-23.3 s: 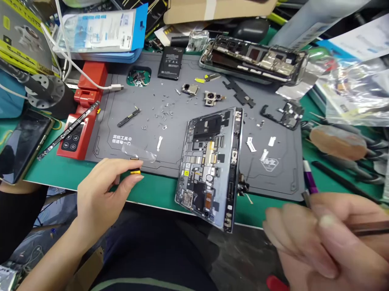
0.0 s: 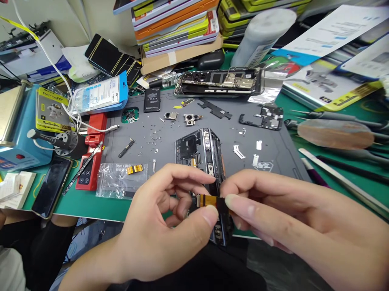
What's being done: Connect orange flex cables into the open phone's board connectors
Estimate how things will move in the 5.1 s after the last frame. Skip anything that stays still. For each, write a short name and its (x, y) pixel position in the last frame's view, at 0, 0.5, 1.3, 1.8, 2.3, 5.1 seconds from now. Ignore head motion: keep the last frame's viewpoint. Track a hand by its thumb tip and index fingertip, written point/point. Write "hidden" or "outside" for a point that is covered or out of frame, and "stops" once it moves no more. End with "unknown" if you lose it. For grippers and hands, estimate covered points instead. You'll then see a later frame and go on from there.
long orange flex cable with black band: (219, 203) (214, 200) (214, 198) (216, 207) (217, 209) (243, 188)
left hand: (218, 210)/(212, 185) (210, 203)/(208, 182) (213, 200)/(211, 190) (192, 204)/(203, 206) (196, 209)/(203, 208) (135, 192)/(135, 177)

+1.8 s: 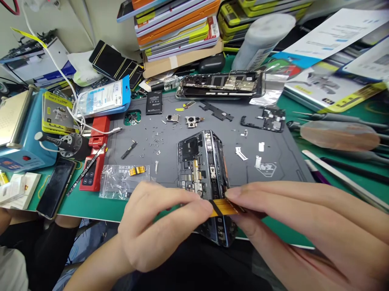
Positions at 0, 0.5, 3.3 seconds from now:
long orange flex cable with black band: (219, 208) (220, 210) (246, 190)
left hand: (194, 204)/(206, 207) (199, 209)/(206, 208) (138, 193)/(138, 178)
right hand: (235, 202)/(223, 198) (231, 211)/(222, 200) (300, 213)/(301, 208)

